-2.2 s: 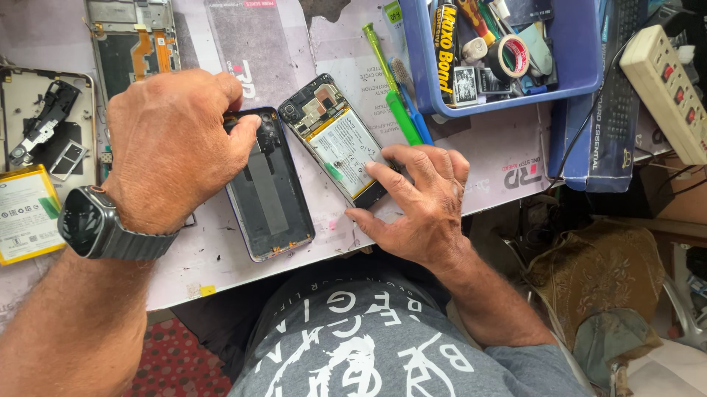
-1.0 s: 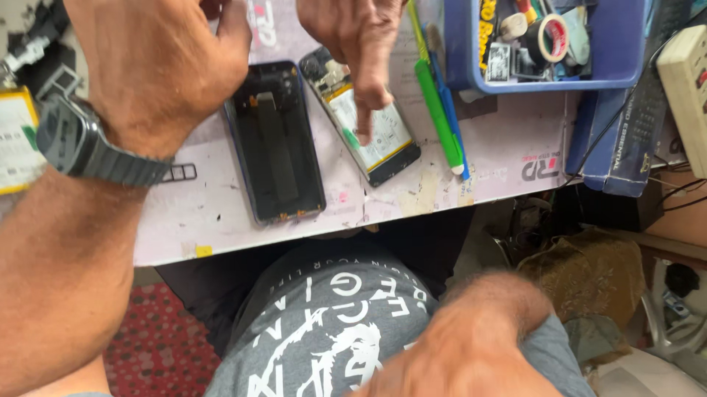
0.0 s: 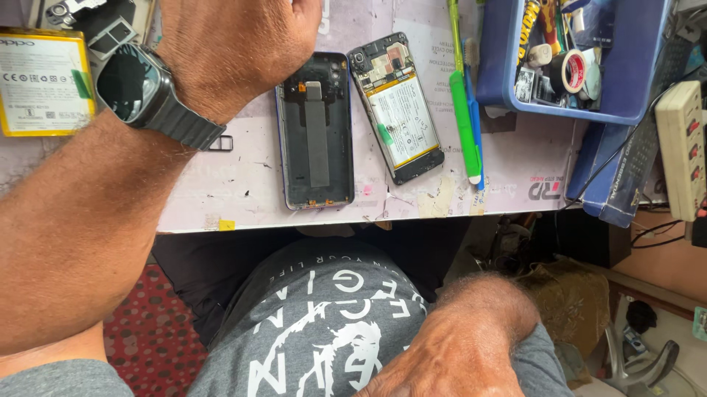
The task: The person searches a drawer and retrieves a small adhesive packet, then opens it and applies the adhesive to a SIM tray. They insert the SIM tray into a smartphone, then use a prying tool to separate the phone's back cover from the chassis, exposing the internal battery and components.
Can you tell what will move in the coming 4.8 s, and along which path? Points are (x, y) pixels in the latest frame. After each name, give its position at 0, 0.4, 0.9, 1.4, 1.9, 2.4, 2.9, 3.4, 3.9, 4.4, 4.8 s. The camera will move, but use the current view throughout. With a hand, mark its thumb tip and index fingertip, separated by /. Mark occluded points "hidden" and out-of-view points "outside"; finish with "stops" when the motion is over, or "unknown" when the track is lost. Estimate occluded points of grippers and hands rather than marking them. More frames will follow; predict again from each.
blue phone back cover with black interior: (316, 131) (316, 131) (316, 131) (316, 131) (316, 131) (316, 131) (316, 131) (316, 131) (316, 131) (329, 143) (382, 107)
open phone chassis with exposed battery: (395, 108) (395, 108) (395, 108) (395, 108) (395, 108) (395, 108) (395, 108) (397, 92) (416, 106) stops
left hand: outside/(285, 6) outside outside outside outside outside outside outside outside outside outside
right hand: outside outside/(414, 390) (398, 191)/(415, 186) (391, 186)/(408, 182) (391, 185)/(406, 184) (390, 187)/(407, 183) (392, 184)/(407, 185) (381, 158)/(401, 108) (298, 199)/(328, 114) (305, 193)/(322, 203) (406, 147)/(409, 154)

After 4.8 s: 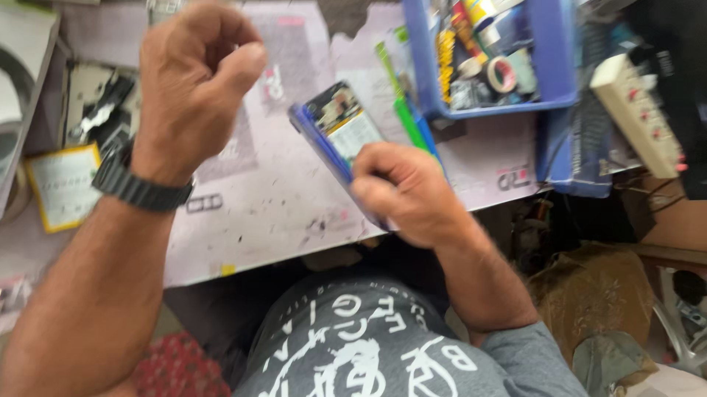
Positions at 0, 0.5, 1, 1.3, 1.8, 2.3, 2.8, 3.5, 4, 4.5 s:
blue phone back cover with black interior: (336, 162) (376, 144) (396, 115) (423, 123) (405, 133) (424, 124) (435, 125) (436, 127) (449, 129) (451, 137)
left hand: (254, 52)/(252, 52) (312, 96)/(319, 91) (311, 94)/(318, 82) (312, 142)/(359, 114) (323, 139)/(370, 106) (294, 127)/(312, 109) (299, 129)/(315, 103) (299, 131)/(312, 114) (304, 119)/(322, 93) (297, 111)/(314, 86)
right hand: (359, 190)/(364, 194) (416, 126)/(400, 126) (403, 164)/(389, 107) (482, 133)/(403, 124) (464, 142)/(385, 128) (479, 138)/(404, 129) (491, 139)/(416, 127) (494, 145)/(416, 132) (501, 146)/(421, 124) (503, 152)/(420, 132)

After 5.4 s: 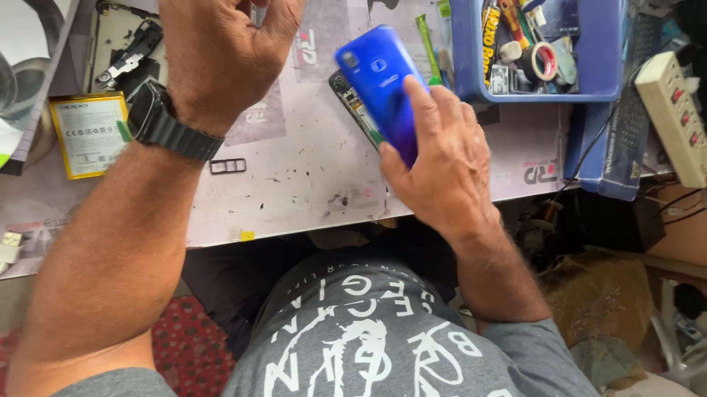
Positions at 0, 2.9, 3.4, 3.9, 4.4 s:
blue phone back cover with black interior: (389, 101) (296, 146) (306, 157) stops
open phone chassis with exposed battery: (359, 114) (359, 114) (359, 114) (366, 124) (357, 142)
right hand: (379, 148)/(409, 73) (282, 176)/(330, 122) (267, 77)/(265, 37) (355, 157)/(393, 105) (385, 142)/(389, 136)

